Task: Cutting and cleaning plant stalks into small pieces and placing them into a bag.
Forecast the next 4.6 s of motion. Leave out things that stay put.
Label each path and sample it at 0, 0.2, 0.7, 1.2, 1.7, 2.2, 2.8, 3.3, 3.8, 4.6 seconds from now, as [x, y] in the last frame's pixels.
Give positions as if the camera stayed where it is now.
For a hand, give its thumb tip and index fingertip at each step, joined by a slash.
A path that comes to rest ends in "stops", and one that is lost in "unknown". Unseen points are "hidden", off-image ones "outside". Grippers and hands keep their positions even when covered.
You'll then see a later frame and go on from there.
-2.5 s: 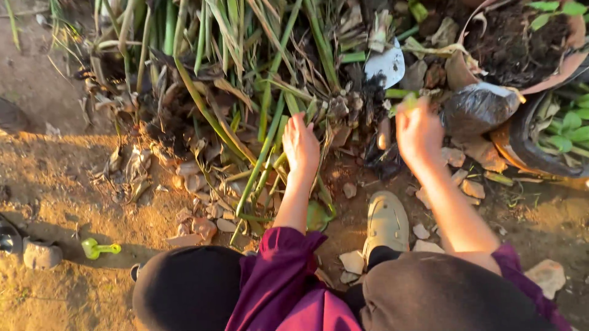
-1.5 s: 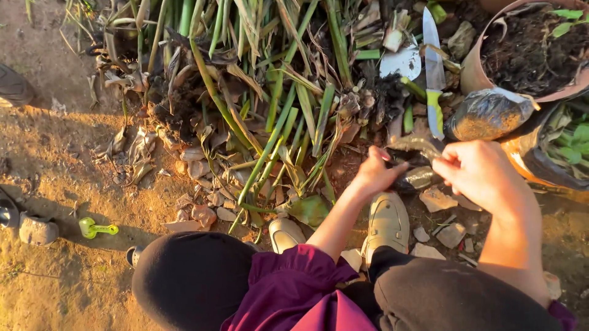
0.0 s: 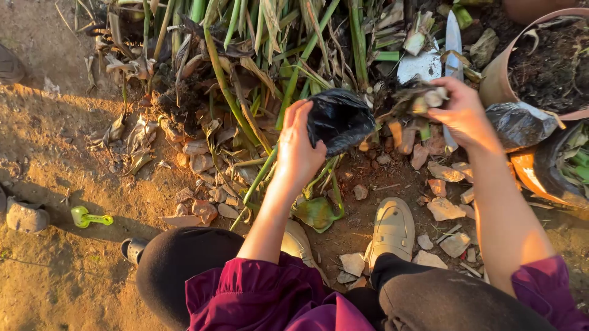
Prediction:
small black plastic bag: [340, 120] [366, 134] [380, 155] [384, 148] [391, 159] [397, 163] [384, 161] [384, 161] [386, 157] [398, 158]
bunch of dried brown leaves: [416, 100] [428, 118] [394, 139] [387, 140] [398, 145] [389, 151] [389, 151] [389, 151] [389, 151] hidden
brown root clump with soil: [405, 98] [405, 98] [405, 98] [405, 98] [405, 98] [396, 106] [458, 91] [437, 84] [408, 112] [400, 104]
left hand: [321, 142]/[309, 102] [338, 152]/[337, 111] [365, 170]/[369, 119] [361, 174]/[376, 128] [363, 179]/[372, 136] [365, 179]/[384, 143] [365, 171]/[367, 147] [358, 176]/[367, 146] [369, 168]/[371, 144] [408, 130]/[368, 84]
right hand: [421, 113]/[421, 89] [443, 126]/[437, 99] [408, 151]/[401, 133] [391, 132]/[395, 126] [409, 148]/[411, 136] [410, 111]/[404, 95] [471, 92]/[480, 84] [447, 92]/[457, 87] [424, 68]/[434, 72] [422, 91]/[441, 64]

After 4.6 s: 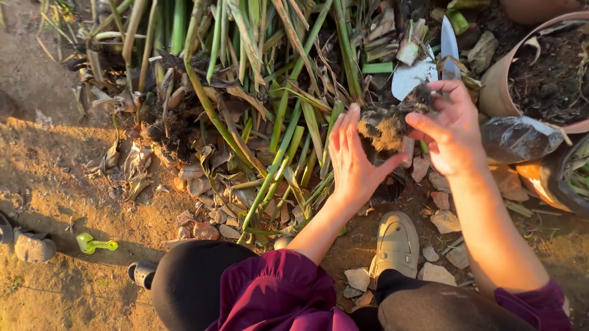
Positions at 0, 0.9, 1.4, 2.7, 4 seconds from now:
small black plastic bag: [392, 186] [377, 184] [372, 183] [372, 191] [373, 186]
brown root clump with soil: [391, 127] [427, 167] hidden hidden hidden
pale cut stalk base: [411, 43] [411, 43] [411, 43] [411, 43] [397, 176]
left hand: [401, 154]/[356, 111] [368, 201]/[360, 191] [347, 202]/[349, 176] [349, 183]/[352, 175] [362, 189]/[357, 164]
right hand: [413, 115]/[432, 85] [436, 173]/[478, 156] [360, 201]/[363, 188] [377, 163]/[370, 161] [422, 166]/[416, 157]

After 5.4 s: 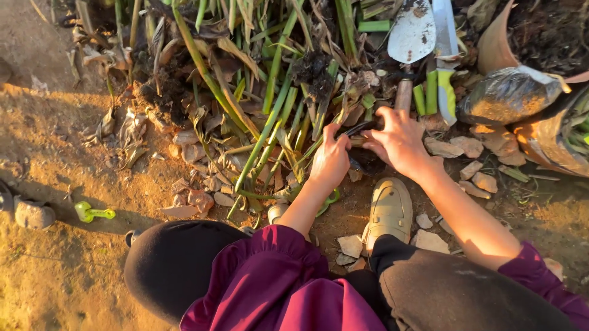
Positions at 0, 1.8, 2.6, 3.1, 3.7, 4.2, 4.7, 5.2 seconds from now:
small black plastic bag: [365, 149] [362, 115] [356, 130] [354, 134] [356, 140] [362, 135] stops
pale cut stalk base: [362, 141] [364, 127] stops
pair of short green stalk pieces: [426, 96] [426, 96] [426, 96] [426, 96] [426, 96] [420, 81] [418, 89] hidden
long green stalk with withered base: [342, 112] [342, 112] [342, 112] [342, 112] [342, 112] [342, 112] [342, 112] [345, 100]
left hand: [341, 151]/[347, 144] [361, 146]/[336, 140] [350, 149]/[343, 147] [349, 150]/[341, 148] [349, 149]/[340, 149] [345, 140]/[333, 139] [345, 137]/[341, 128] [342, 124]/[322, 109]

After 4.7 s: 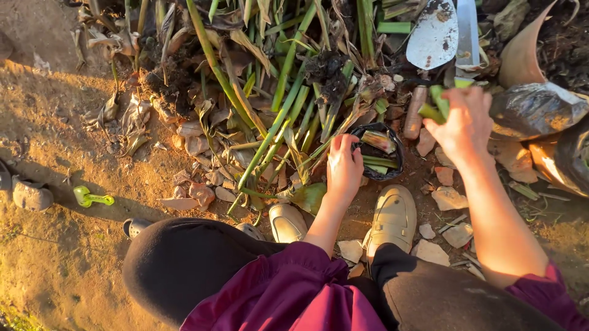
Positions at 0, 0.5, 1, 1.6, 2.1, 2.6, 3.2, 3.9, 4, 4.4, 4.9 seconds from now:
long green stalk with withered base: [348, 121] [362, 113] [370, 124] [308, 94] [320, 100] stops
dried brown leaf strip: hidden hidden hidden [373, 76] [387, 83] [364, 170] [368, 172] [371, 163] [370, 162] [378, 144] [357, 145]
left hand: [357, 150]/[354, 140] [355, 138]/[336, 120] [357, 139]/[353, 117] [304, 113]/[296, 97] [357, 146]/[341, 139] [355, 148]/[350, 133] [343, 144]/[343, 140] [348, 138]/[346, 135] [348, 138]/[346, 135] [347, 140]/[345, 137] [355, 147]/[344, 130]
right hand: [428, 117]/[444, 96] [395, 99]/[386, 79] [419, 121]/[415, 92] [389, 92]/[390, 62] [401, 102]/[403, 86] [370, 153]/[366, 147] [361, 160]/[349, 150] [382, 165]/[372, 157] [369, 169]/[364, 161] [368, 146]/[373, 128] [371, 152]/[372, 145]

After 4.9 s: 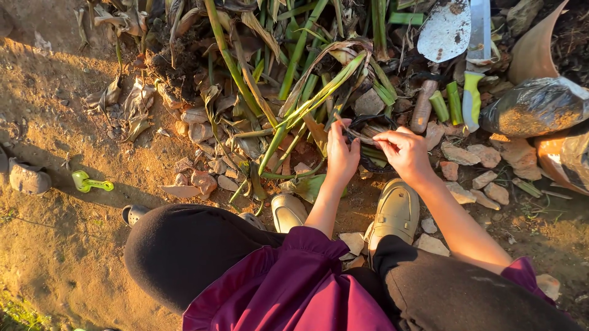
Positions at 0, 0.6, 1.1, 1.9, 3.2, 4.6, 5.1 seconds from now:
pair of short green stalk pieces: [447, 105] [447, 105] [447, 105] [447, 105] [370, 146] [364, 145] [367, 139]
long green stalk with withered base: [328, 89] [328, 89] [328, 89] [328, 89] [328, 89] [328, 89] [329, 54]
dried brown leaf strip: [363, 136] [375, 131] [375, 131] [375, 131] hidden hidden hidden
long dark withered stalk: hidden hidden [363, 75] [407, 70] [405, 75] stops
left hand: [359, 139]/[349, 121] [355, 135]/[358, 126] [346, 122]/[339, 114] [340, 112]/[333, 99] [355, 150]/[347, 121] [351, 152]/[348, 130] [366, 148]/[345, 128]
right hand: [376, 144]/[377, 136] [376, 109]/[379, 107] [359, 104]/[356, 84] [437, 76]/[455, 58] [365, 161]/[367, 140] [370, 148]/[370, 145] [381, 51]/[378, 28]

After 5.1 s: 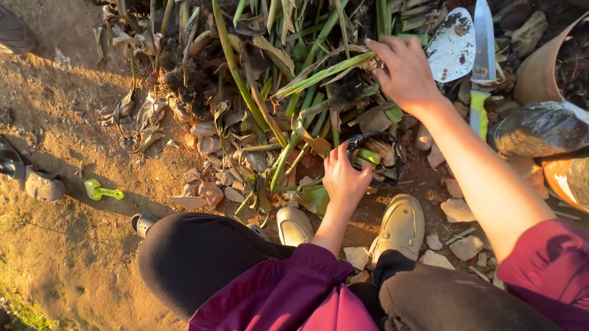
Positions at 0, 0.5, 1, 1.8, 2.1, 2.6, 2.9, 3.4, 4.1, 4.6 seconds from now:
small black plastic bag: [377, 159] [375, 162] [372, 160] [374, 159] [371, 159] [373, 154] [369, 155] [370, 156] [374, 148] [376, 147]
dark muddy root clump: [348, 87] [348, 87] [346, 84] [448, 82] [475, 57] [452, 110] [384, 159] [378, 159] [394, 145] hidden
long green stalk with withered base: [329, 73] [426, 17] [421, 35] [421, 35] [421, 35] [421, 35] [421, 35] [421, 35] hidden hidden
left hand: [365, 163]/[345, 143] [366, 160]/[345, 140] [363, 159]/[344, 140] [357, 156]/[342, 139] [358, 157]/[342, 141] [387, 167]/[350, 166] [391, 179]/[378, 177] [394, 181]/[367, 181] [391, 177]/[398, 153] [401, 171]/[406, 165]
right hand: [379, 70]/[376, 49] [422, 33]/[437, 21] [354, 92]/[346, 71] [452, 84]/[454, 72] [475, 63]/[483, 51] [473, 122]/[469, 109] [393, 167]/[398, 152] [391, 166]/[399, 156] [407, 162]/[408, 157] [415, 160]/[417, 159]

